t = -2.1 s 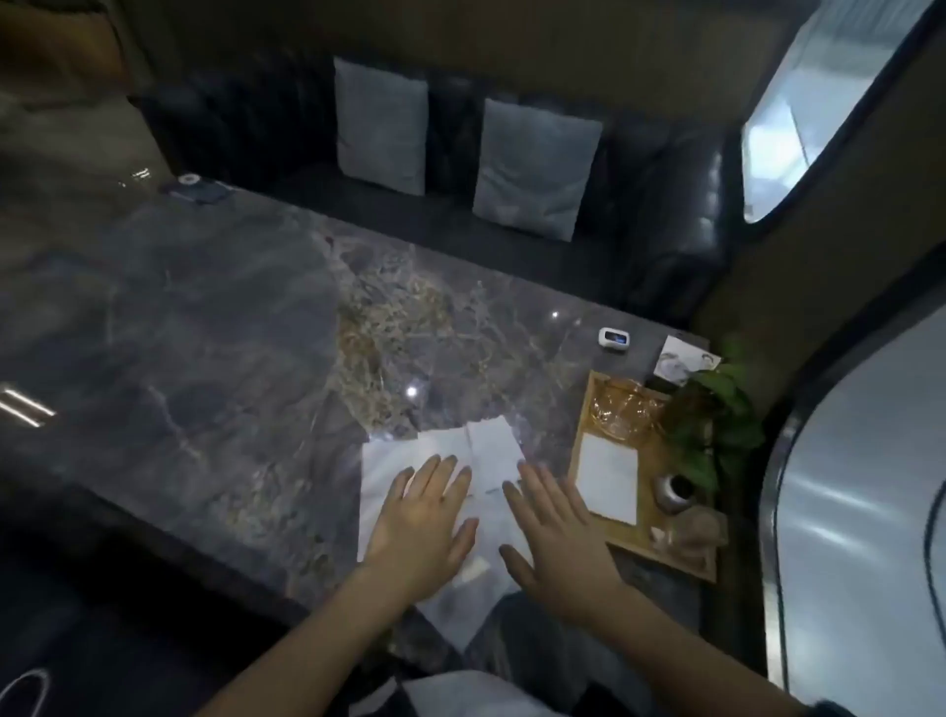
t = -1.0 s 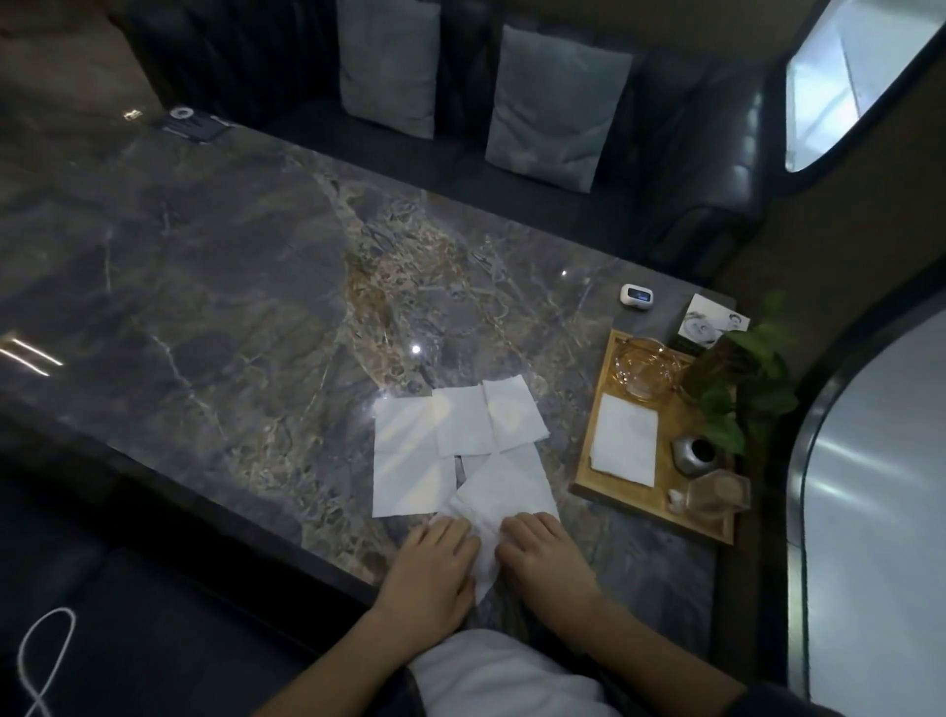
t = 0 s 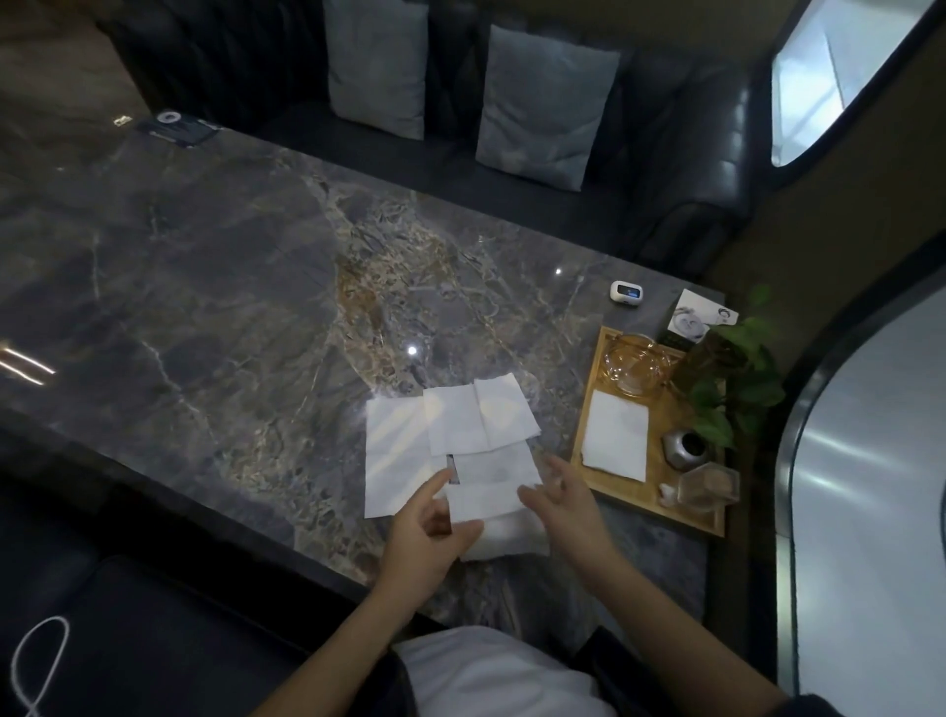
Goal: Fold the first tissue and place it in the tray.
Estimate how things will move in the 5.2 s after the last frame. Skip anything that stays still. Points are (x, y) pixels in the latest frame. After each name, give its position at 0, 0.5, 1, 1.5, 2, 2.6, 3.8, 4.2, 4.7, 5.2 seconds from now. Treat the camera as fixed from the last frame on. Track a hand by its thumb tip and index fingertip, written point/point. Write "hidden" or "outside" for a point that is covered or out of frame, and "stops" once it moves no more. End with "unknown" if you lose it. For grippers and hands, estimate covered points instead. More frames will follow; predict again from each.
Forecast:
white paper tissue: (494, 513) (489, 499) (503, 544) (510, 523) (555, 494) (596, 481) (627, 444) (618, 429) stops
left hand: (476, 524)/(451, 472) (474, 516)/(473, 512) (475, 504)/(473, 503) (492, 505)/(489, 488) (540, 508)/(530, 445) (571, 488)/(579, 443) (608, 440)/(614, 414) (608, 431)/(616, 402) (603, 445)/(617, 419) (544, 490)/(551, 457)
right hand: (519, 485)/(543, 454) (503, 521)/(508, 509) (509, 500)/(518, 494) (533, 496)/(538, 487) (583, 505)/(592, 460) (622, 500)/(635, 455) (649, 455)/(654, 430) (635, 442)/(649, 418) (623, 453)/(637, 421) (611, 488)/(611, 445)

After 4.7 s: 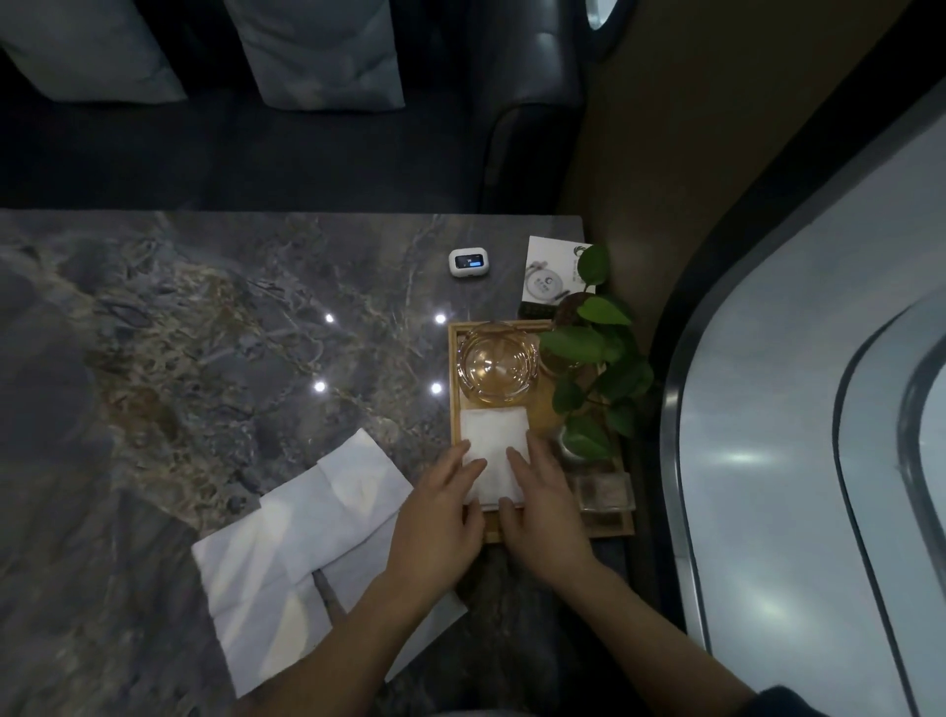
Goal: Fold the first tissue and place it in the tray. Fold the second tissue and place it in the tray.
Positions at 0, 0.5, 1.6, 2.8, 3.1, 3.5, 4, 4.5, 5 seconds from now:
white paper tissue: (494, 457) (502, 434) stops
white paper tissue: (372, 574) (372, 574) (372, 574) (429, 602) (421, 596) (423, 585) (417, 606) (416, 624) (432, 603)
left hand: (477, 500)/(486, 459) (422, 593)/(422, 542) (389, 686)/(394, 633) (406, 654)/(353, 579) (393, 626)/(365, 574) (389, 634)/(377, 599) (383, 632)/(380, 614) (389, 639)/(384, 620) (400, 633)/(367, 588)
right hand: (505, 493)/(512, 442) (497, 552)/(486, 497) (444, 667)/(418, 610) (469, 564)/(433, 575) (456, 569)/(428, 576) (458, 569)/(446, 544) (427, 641)/(419, 602) (429, 641)/(427, 639) (439, 627)/(459, 603)

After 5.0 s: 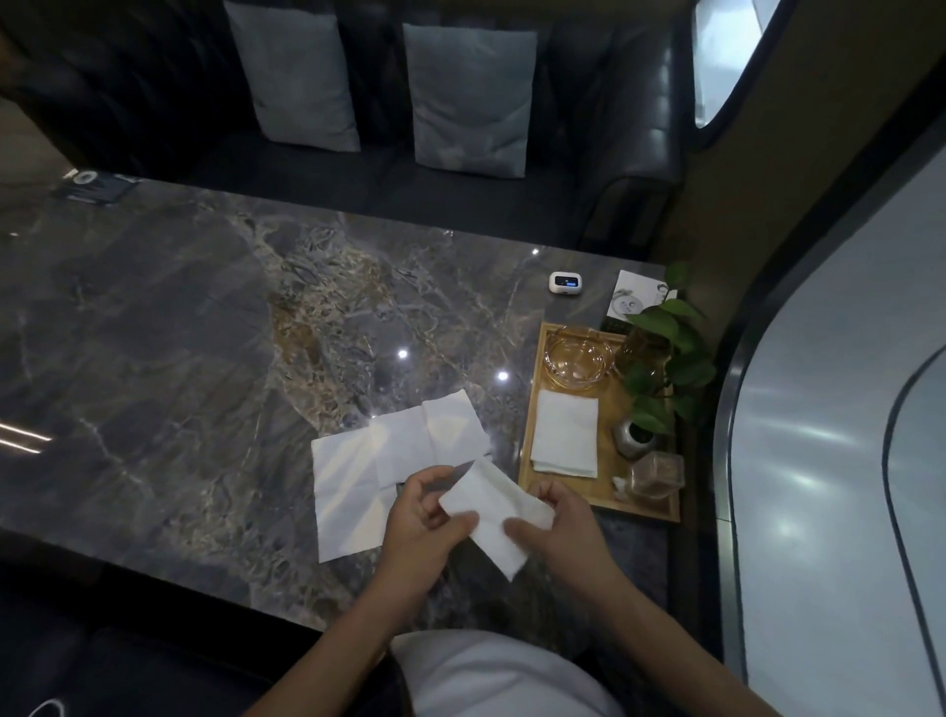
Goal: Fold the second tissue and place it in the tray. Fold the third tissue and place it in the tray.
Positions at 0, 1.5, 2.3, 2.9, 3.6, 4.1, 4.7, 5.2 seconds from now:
white paper tissue: (497, 516) (525, 486) (557, 441) (566, 427) stops
left hand: (473, 518)/(455, 476) (504, 500)/(497, 447) (546, 448)/(537, 402) (556, 436)/(554, 390) (555, 456)/(557, 422) (527, 470)/(529, 436) (449, 506)/(441, 484) (435, 504)/(429, 477)
right hand: (505, 522)/(524, 510) (545, 499)/(548, 446) (576, 454)/(582, 415) (579, 445)/(591, 406) (569, 490)/(575, 430) (554, 486)/(558, 438) (485, 484)/(480, 435) (471, 484)/(465, 438)

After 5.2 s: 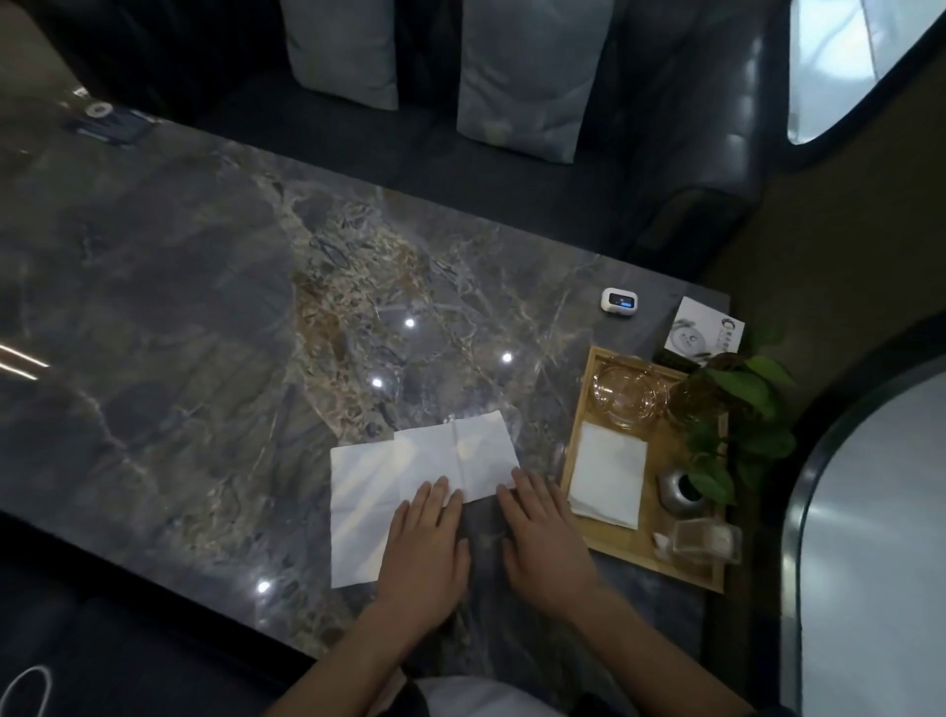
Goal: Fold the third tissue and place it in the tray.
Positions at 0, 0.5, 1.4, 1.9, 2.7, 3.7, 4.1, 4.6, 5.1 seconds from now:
white paper tissue: (457, 460) (457, 466) (543, 553) (563, 553) (567, 585) (538, 562) (553, 564) (576, 541) (602, 506)
left hand: (463, 544)/(454, 506) (463, 538)/(464, 489) (536, 546)/(530, 551) (556, 579)/(536, 489) (557, 572)/(570, 566) (540, 529)/(518, 480) (558, 536)/(533, 477) (563, 541)/(569, 496) (585, 500)/(588, 459)
right hand: (504, 529)/(500, 474) (497, 526)/(493, 486) (570, 532)/(567, 533) (600, 523)/(590, 520) (594, 533)/(595, 503) (569, 602)/(557, 591) (594, 561)/(590, 526) (611, 564)/(616, 499) (632, 539)/(635, 487)

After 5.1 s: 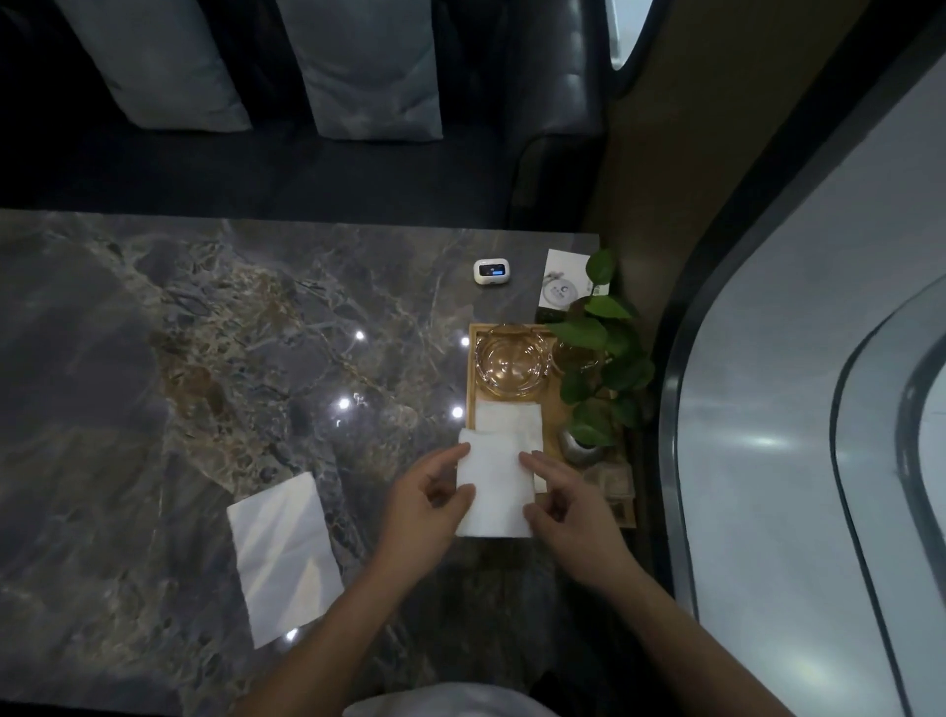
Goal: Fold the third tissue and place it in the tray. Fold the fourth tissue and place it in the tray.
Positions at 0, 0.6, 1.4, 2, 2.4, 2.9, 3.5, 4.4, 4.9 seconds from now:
white paper tissue: (495, 483) (507, 450) stops
white paper tissue: (284, 557) (284, 557) (284, 557) (284, 557) (284, 557) (284, 557) (284, 557) (298, 559) (318, 604)
left hand: (471, 485)/(468, 443) (484, 452)/(488, 416) (495, 469)/(504, 423) (489, 475)/(489, 428) (462, 512)/(444, 454) (405, 569)/(374, 512) (327, 633)/(298, 579) (312, 665)/(297, 617) (288, 638)/(257, 621)
right hand: (527, 507)/(520, 455) (532, 468)/(533, 418) (520, 494)/(520, 434) (512, 506)/(512, 441) (472, 512)/(483, 455) (407, 557)/(432, 489) (344, 614)/(341, 541) (339, 651)/(332, 601) (342, 606)/(333, 597)

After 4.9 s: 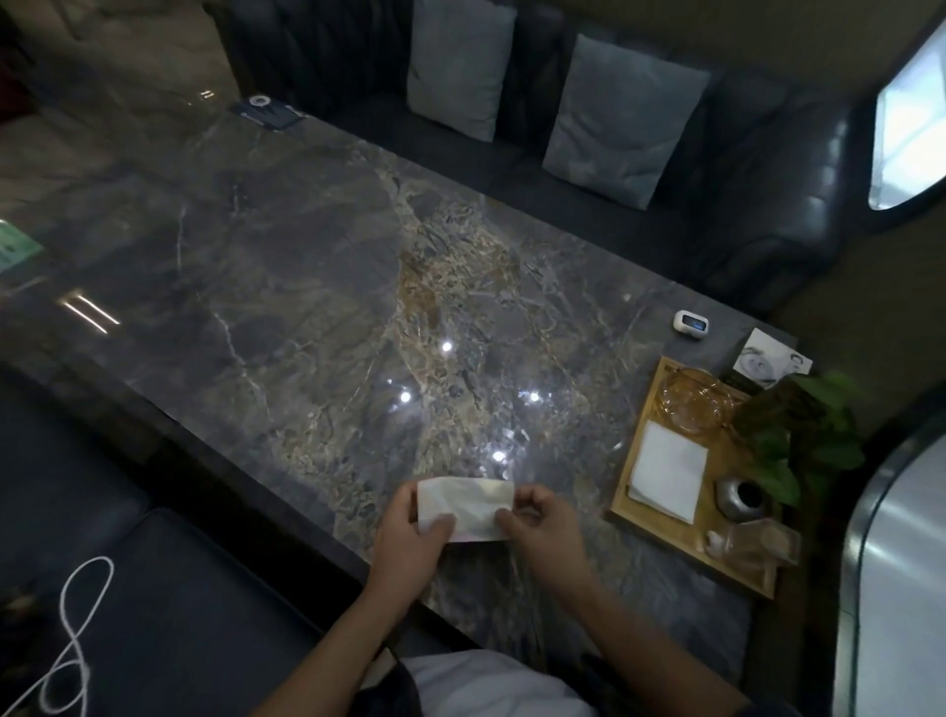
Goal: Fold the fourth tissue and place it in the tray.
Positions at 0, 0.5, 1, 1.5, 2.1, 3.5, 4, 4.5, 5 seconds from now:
white paper tissue: (466, 509) (486, 518) (494, 534) (483, 544) (497, 532) (606, 499) (632, 488) (651, 480) (662, 471)
left hand: (447, 518)/(441, 488) (471, 540)/(467, 502) (479, 521)/(480, 520) (480, 519)/(482, 521) (493, 521)/(462, 468) (595, 514)/(592, 450) (628, 504)/(623, 440) (646, 491)/(645, 432) (657, 481)/(661, 426)
right hand: (502, 516)/(499, 504) (514, 521)/(511, 507) (516, 532)/(507, 531) (507, 502)/(503, 509) (536, 515)/(517, 511) (641, 522)/(651, 469) (672, 510)/(676, 470) (684, 501)/(698, 462) (696, 494)/(710, 457)

